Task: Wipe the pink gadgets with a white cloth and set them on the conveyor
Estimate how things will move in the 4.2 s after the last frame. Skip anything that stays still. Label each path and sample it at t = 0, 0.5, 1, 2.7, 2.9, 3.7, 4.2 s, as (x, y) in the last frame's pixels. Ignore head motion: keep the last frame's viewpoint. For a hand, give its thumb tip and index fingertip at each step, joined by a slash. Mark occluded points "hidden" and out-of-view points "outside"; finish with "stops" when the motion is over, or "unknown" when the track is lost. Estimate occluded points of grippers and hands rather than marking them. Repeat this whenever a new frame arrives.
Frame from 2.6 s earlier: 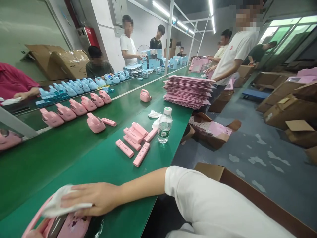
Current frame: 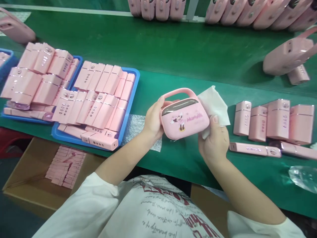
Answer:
white wiping cloth: (214, 108) (178, 117) (206, 109) (181, 136) (178, 130) (174, 131) (179, 131)
pink speaker with handle: (183, 116) (182, 115) (182, 114) (224, 40) stops
slim pink microphone: (242, 118) (242, 118) (242, 118) (257, 109) (236, 67) (226, 53) (226, 53)
slim pink microphone: (100, 140) (100, 140) (100, 140) hidden hidden (101, 141) (165, 138)
right hand: (214, 116)/(204, 109) (173, 139)/(163, 129) (206, 113)/(185, 108) (185, 127)/(178, 120) (180, 125)/(173, 125) (178, 131)/(175, 129) (178, 119)/(172, 124)

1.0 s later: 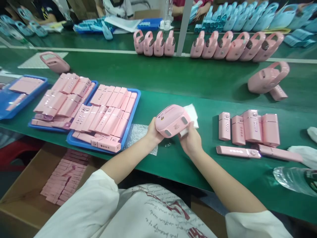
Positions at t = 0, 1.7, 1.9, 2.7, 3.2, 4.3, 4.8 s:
white wiping cloth: (191, 117) (173, 139) (171, 135) (168, 136) (172, 136) (208, 108) (183, 121)
pink speaker with handle: (172, 121) (195, 73) stops
slim pink microphone: (224, 126) (232, 118) (211, 88) (200, 79) stops
slim pink microphone: (105, 145) hidden hidden (107, 145) (158, 139) (178, 122) (171, 129)
left hand: (165, 113)/(171, 111) (240, 78)/(238, 77) (229, 76)/(223, 74) (107, 158)/(113, 144) (157, 146)/(165, 140) (190, 136)/(182, 130) (159, 114)/(184, 126)
right hand: (190, 120)/(177, 118) (174, 131)/(170, 127) (171, 130)/(167, 130) (170, 135)/(170, 135) (171, 125)/(166, 130) (214, 109)/(212, 105) (176, 137)/(168, 125)

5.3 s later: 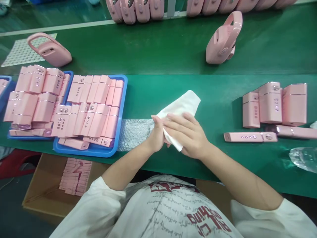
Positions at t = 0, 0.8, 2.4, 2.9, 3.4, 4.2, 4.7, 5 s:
white wiping cloth: (179, 114) (195, 103) (193, 113) hidden hidden (184, 115) stops
slim pink microphone: (167, 132) (183, 126) (174, 117) (219, 98) (233, 105) stops
slim pink microphone: hidden hidden hidden hidden hidden (161, 133) (180, 123) (177, 126)
left hand: (154, 110)/(187, 124) (162, 109)/(186, 127) (175, 111)/(185, 126) (226, 111)/(231, 103) (188, 119)/(185, 115) (157, 133)/(163, 133) (176, 117)/(186, 130) (175, 110)/(182, 128)
right hand: (175, 133)/(166, 122) (219, 98)/(186, 103) (199, 102)/(181, 106) unknown

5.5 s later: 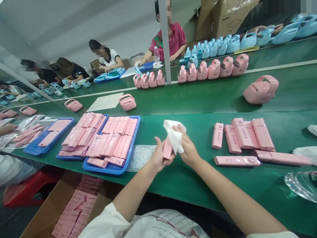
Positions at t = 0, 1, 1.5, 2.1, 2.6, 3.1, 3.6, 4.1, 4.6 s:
white wiping cloth: (175, 134) (180, 132) (183, 138) (180, 134) (180, 135) (174, 135) (173, 135) (179, 149) (175, 163)
slim pink microphone: (169, 145) (172, 140) (175, 136) (181, 138) (174, 137) (179, 141) (180, 141) (173, 129) (208, 136)
left hand: (155, 135)/(176, 142) (165, 128)/(177, 136) (170, 130)/(181, 140) (176, 130)/(183, 146) (170, 130)/(181, 140) (175, 135)/(181, 151) (174, 135)/(182, 152) (173, 126)/(174, 132) (211, 134)/(206, 128)
right hand: (173, 147)/(168, 135) (180, 142)/(170, 133) (192, 127)/(172, 133) (187, 129)/(178, 137) (174, 145)/(169, 132) (177, 135)/(171, 137) (176, 139)/(171, 136) (170, 152)/(170, 145) (169, 150)/(165, 148)

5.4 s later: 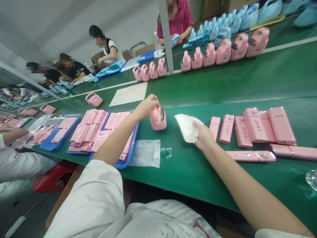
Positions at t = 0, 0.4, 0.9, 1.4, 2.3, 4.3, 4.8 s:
white wiping cloth: (180, 139) (182, 131) (178, 131) (159, 145) (172, 129) (157, 140) (178, 131)
pink speaker with handle: (158, 118) (151, 132) (152, 135) (144, 132) (147, 138) hidden (167, 133)
left hand: (155, 108)/(158, 110) (146, 128)/(147, 127) (153, 125)/(151, 119) (140, 121)/(155, 122) (150, 128)/(150, 122) unknown

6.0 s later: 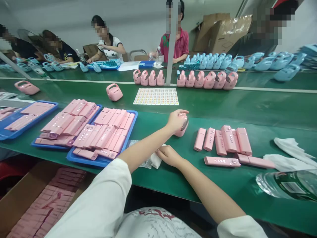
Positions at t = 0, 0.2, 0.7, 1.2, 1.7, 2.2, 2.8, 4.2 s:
white wiping cloth: (157, 159) (154, 156) (156, 149) (168, 140) (174, 135) (170, 137) (158, 144) (157, 142)
pink speaker with handle: (181, 124) (189, 123) (188, 121) (188, 121) (188, 121) (188, 121) (188, 121) hidden
pink speaker with handle: (114, 93) (114, 93) (114, 93) (124, 91) (150, 131) (156, 151) (149, 146) hidden
left hand: (183, 119)/(188, 113) (195, 118)/(201, 113) (163, 95)/(164, 91) (125, 91)/(124, 91) (145, 120)/(150, 124) (151, 147)/(158, 136) (149, 130)/(154, 130) unknown
right hand: (154, 149)/(161, 157) (154, 148)/(162, 155) (159, 139)/(162, 151) (168, 133)/(167, 134) (176, 130)/(175, 128) (173, 129)/(170, 129) (152, 154)/(145, 146) (158, 150)/(155, 137)

